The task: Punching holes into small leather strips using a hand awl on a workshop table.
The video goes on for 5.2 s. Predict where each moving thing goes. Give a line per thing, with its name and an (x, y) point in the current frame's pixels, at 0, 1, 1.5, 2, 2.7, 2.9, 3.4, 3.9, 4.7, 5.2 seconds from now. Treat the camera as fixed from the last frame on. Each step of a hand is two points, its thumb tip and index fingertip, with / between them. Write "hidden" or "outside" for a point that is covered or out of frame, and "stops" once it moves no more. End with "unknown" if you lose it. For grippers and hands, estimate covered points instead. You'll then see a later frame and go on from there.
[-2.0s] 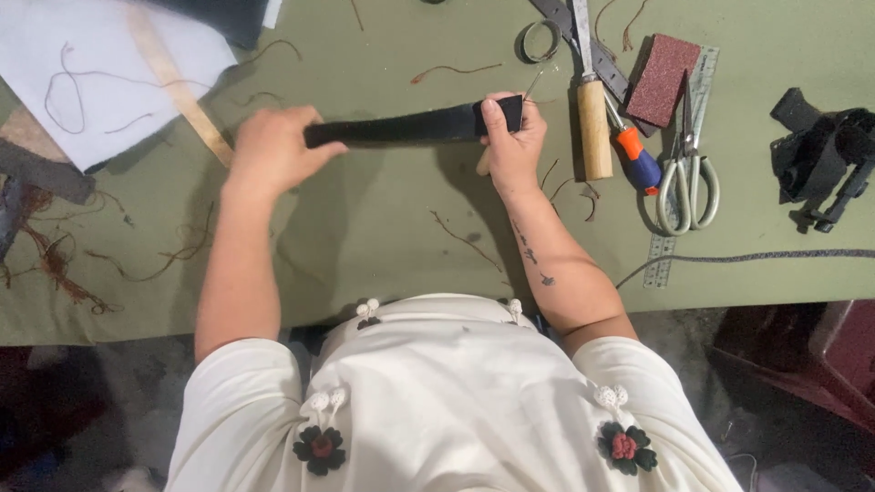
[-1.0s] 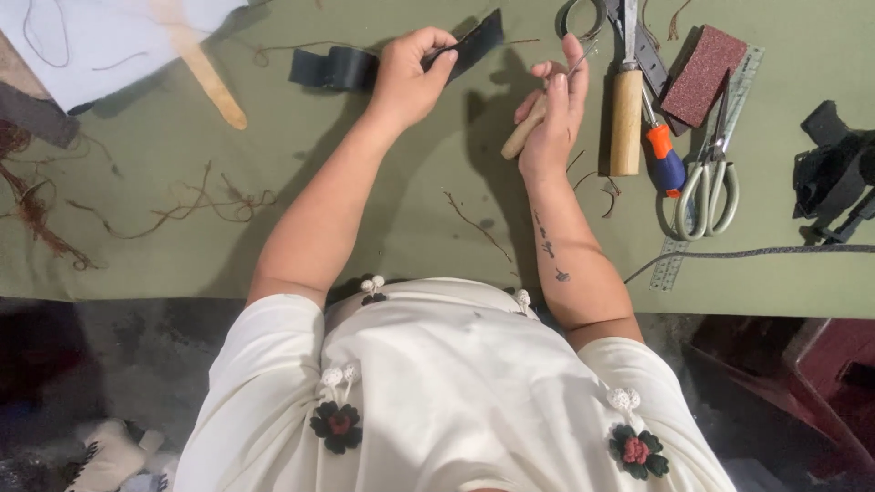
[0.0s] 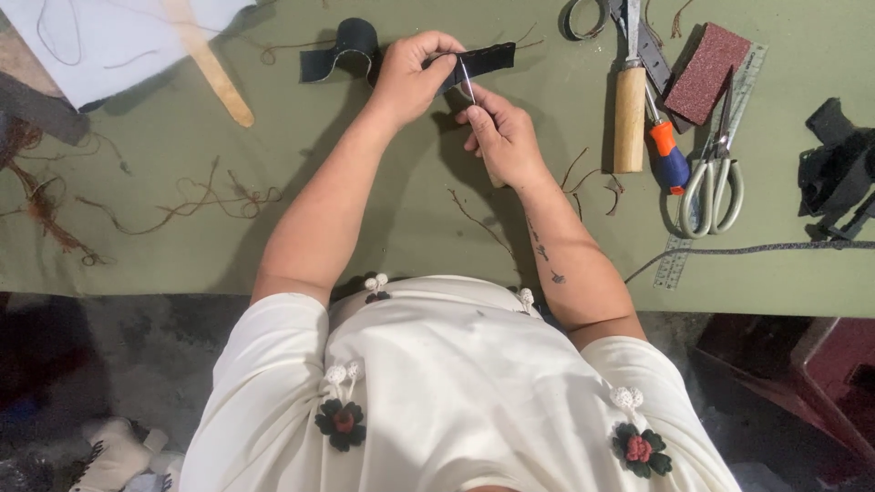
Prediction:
black leather strip with white backing: (390, 66) (383, 75) (392, 78) (383, 66) (357, 53) (347, 78) (371, 79) (373, 80) (400, 53) (399, 37)
wooden-handled awl: (481, 128) (483, 128) (490, 132) (491, 117) (495, 115) (499, 112) (497, 112) (497, 109) (488, 116) (488, 119)
left hand: (450, 57)/(464, 57) (461, 63)/(467, 67) (467, 80)/(475, 79) (450, 63)/(454, 67) (224, 42)/(224, 30) (133, 49)/(123, 19) (470, 72)/(474, 66) (472, 72)/(473, 58) (469, 72)/(467, 71) (466, 68)/(465, 75)
right hand: (472, 109)/(462, 83) (475, 109)/(463, 81) (479, 105)/(463, 96) (483, 100)/(479, 83) (488, 98)/(482, 83) (490, 95)/(486, 80) (487, 97)/(485, 82) (484, 100)/(481, 81) (477, 104)/(476, 77) (479, 113)/(472, 69)

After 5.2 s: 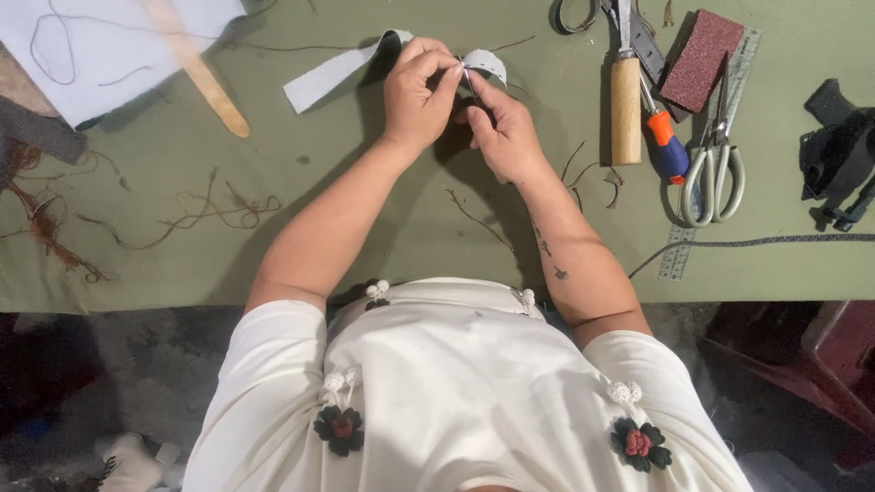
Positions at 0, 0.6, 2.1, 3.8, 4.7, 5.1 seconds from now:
black leather strip with white backing: (390, 40) (389, 29) (401, 25) (245, 27) (480, 67) (485, 72)
wooden-handled awl: (483, 118) (488, 131) (485, 123) (718, 98) (497, 128) (521, 114)
left hand: (458, 67)/(458, 74) (453, 70)/(449, 81) (451, 64)/(450, 78) outside/(92, 2) (472, 79)/(475, 34) (459, 74)/(473, 54)
right hand: (473, 112)/(464, 68) (479, 124)/(461, 80) (475, 111)/(468, 105) (763, 77)/(785, 59) (468, 110)/(478, 89) (499, 102)/(505, 93)

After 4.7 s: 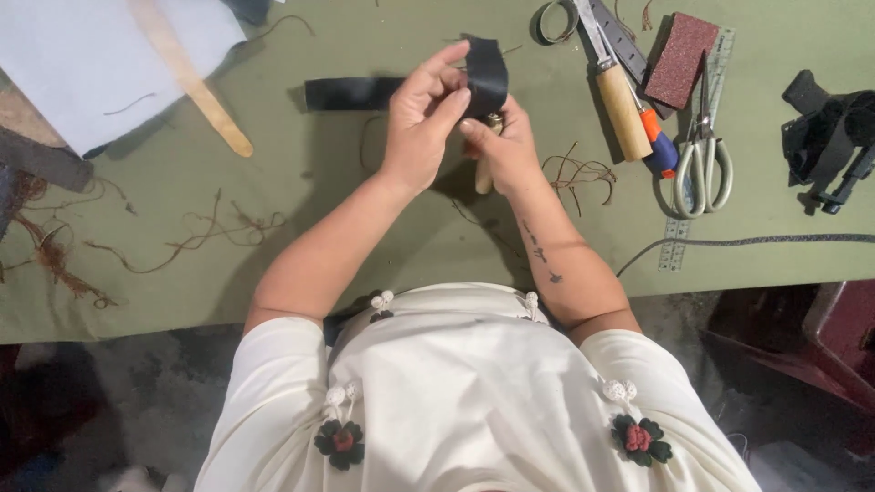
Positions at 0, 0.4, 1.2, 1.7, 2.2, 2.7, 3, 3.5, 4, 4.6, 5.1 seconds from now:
black leather strip with white backing: (472, 79) (477, 84) (502, 44) (486, 47) (483, 50) (484, 49) (485, 50) (493, 47) (496, 44) (508, 48) (508, 54)
wooden-handled awl: (491, 137) (513, 122) (642, 100) (464, 139) (459, 136) (459, 135) (459, 135) (465, 138) (465, 128) (461, 132) (470, 128)
left hand: (465, 91)/(466, 49) (452, 87)/(465, 68) (425, 77)/(435, 75) (423, 83)/(435, 74) (423, 86)/(430, 82) (425, 86)/(433, 84) (433, 80)/(438, 84) (434, 89)/(436, 97) (440, 94)/(444, 73) (428, 87)/(422, 104) (445, 85)/(449, 93)
right hand: (463, 121)/(471, 101) (492, 112)/(497, 103) (681, 60)/(691, 37) (457, 136)/(442, 111) (446, 134)/(442, 104) (447, 134)/(443, 104) (446, 137)/(444, 107) (448, 136)/(445, 106) (453, 124)/(453, 89) (455, 135)/(455, 90) (458, 131)/(459, 92)

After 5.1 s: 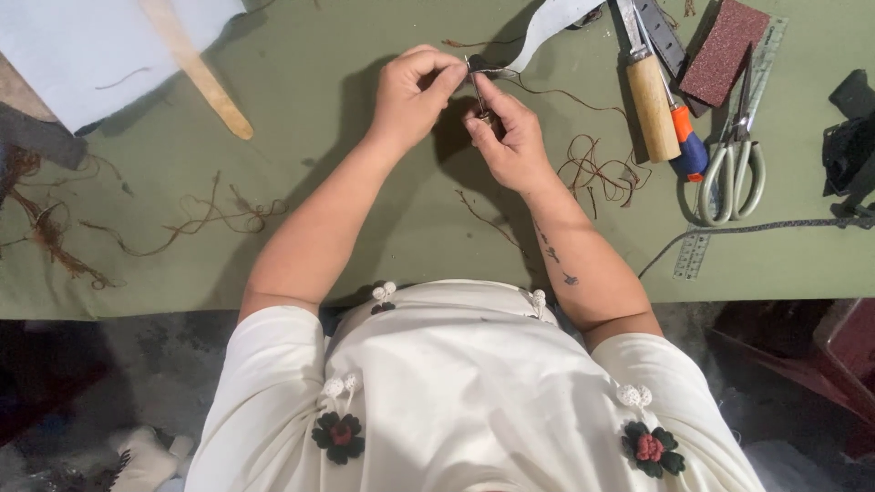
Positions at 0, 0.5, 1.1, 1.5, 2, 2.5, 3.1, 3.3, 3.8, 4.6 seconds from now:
black leather strip with white backing: (533, 38) (537, 52) (537, 50) (539, 50) (539, 58) (521, 62) (517, 59) (514, 55) (510, 50) (505, 38)
wooden-handled awl: (485, 118) (482, 123) (481, 120) (485, 118) (493, 113) (476, 133) (476, 121) (475, 122) (480, 144) (475, 127)
left hand: (461, 70)/(465, 79) (458, 79)/(453, 81) (445, 63)/(443, 76) (460, 78)/(459, 65) (473, 102)/(469, 76) (451, 78)/(453, 72) (449, 68)/(444, 79) stops
right hand: (472, 120)/(476, 77) (467, 125)/(468, 83) (468, 123)/(467, 82) (472, 116)/(469, 79) (481, 107)/(481, 76) (464, 125)/(461, 99) (465, 120)/(466, 82) stops

